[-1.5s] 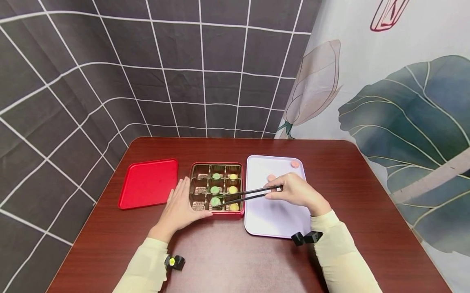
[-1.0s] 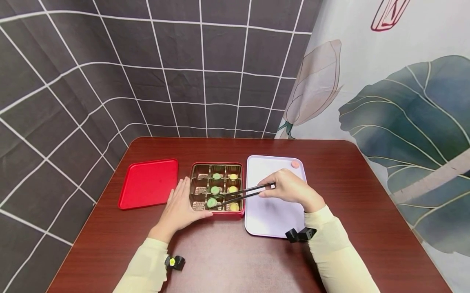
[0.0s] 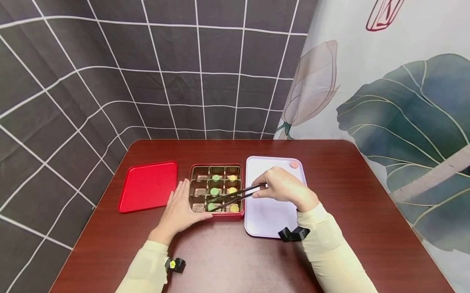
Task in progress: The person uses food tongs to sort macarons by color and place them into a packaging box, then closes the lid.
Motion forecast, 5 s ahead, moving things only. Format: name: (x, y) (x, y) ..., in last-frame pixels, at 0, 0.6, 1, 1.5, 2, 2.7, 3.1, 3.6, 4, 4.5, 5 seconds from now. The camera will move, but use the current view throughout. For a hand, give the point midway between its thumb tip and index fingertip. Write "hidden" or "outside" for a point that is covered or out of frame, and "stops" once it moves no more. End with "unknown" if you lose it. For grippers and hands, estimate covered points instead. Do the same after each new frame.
metal food tongs: (238, 195) (241, 195) (247, 198) (254, 202) (265, 200) (299, 189) (316, 189) (325, 191) (328, 195) stops
right hand: (256, 195) (260, 195) (269, 201) (272, 206) (285, 207) (322, 201) (339, 202) (348, 204) (350, 208) stops

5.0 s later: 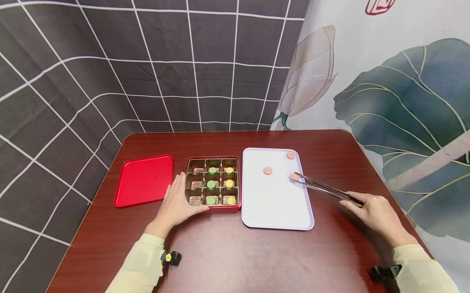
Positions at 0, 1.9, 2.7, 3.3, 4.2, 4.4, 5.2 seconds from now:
metal food tongs: (327, 189) (324, 187) (295, 176) (263, 170) (231, 165) (228, 165) (223, 165)
pink macaron: (295, 177) (291, 175) (262, 167) (228, 164) (200, 165) (198, 166) (196, 168)
right hand: (347, 201) (347, 198) (318, 187) (283, 178) (250, 169) (247, 171) (241, 165)

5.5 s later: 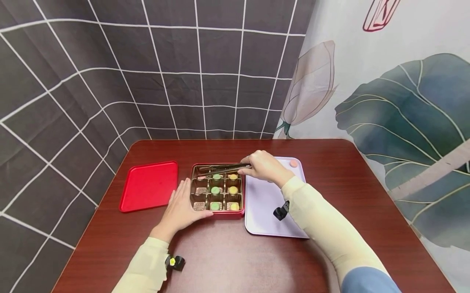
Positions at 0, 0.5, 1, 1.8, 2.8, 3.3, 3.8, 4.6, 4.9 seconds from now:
metal food tongs: (225, 169) (226, 169) (240, 165) (278, 166) (302, 176) (303, 182) (302, 186) stops
right hand: (242, 169) (244, 170) (258, 171) (298, 172) (323, 186) (323, 192) (321, 196) stops

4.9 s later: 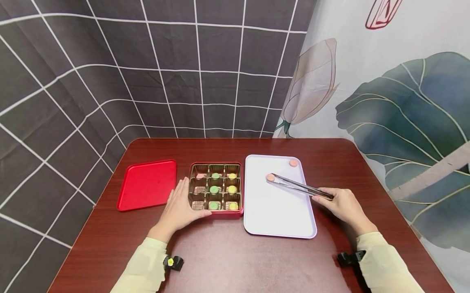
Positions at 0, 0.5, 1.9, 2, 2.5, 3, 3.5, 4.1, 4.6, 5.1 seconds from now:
metal food tongs: (300, 186) (300, 186) (296, 181) (295, 180) (278, 177) (255, 179) (239, 182) (231, 181) (226, 182) (222, 182)
pink macaron: (270, 177) (271, 176) (264, 171) (263, 170) (245, 169) (221, 173) (205, 180) (199, 182) (197, 185) (195, 187)
right hand: (319, 197) (318, 196) (316, 191) (314, 190) (298, 185) (276, 185) (258, 186) (249, 185) (243, 185) (240, 183)

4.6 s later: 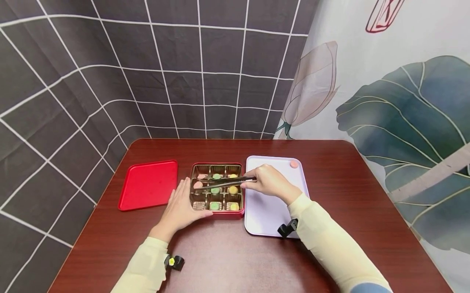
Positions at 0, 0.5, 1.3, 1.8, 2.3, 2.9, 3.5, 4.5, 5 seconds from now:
metal food tongs: (228, 182) (224, 182) (223, 182) (230, 178) (244, 174) (283, 169) (312, 172) (321, 174) (320, 174)
right hand: (245, 185) (241, 183) (242, 183) (249, 183) (264, 180) (303, 178) (331, 183) (341, 184) (340, 184)

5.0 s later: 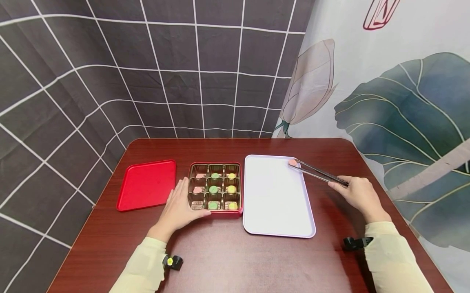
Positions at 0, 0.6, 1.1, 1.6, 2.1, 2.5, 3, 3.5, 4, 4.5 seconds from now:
metal food tongs: (319, 173) (317, 172) (317, 173) (313, 174) (308, 173) (301, 171) (286, 173) (269, 180) (242, 193) (229, 196)
pink macaron: (293, 163) (291, 162) (290, 164) (287, 165) (280, 164) (270, 162) (253, 165) (233, 173) (205, 191) (195, 199)
right hand: (338, 182) (335, 182) (335, 182) (333, 183) (327, 183) (318, 181) (306, 182) (289, 189) (263, 199) (250, 201)

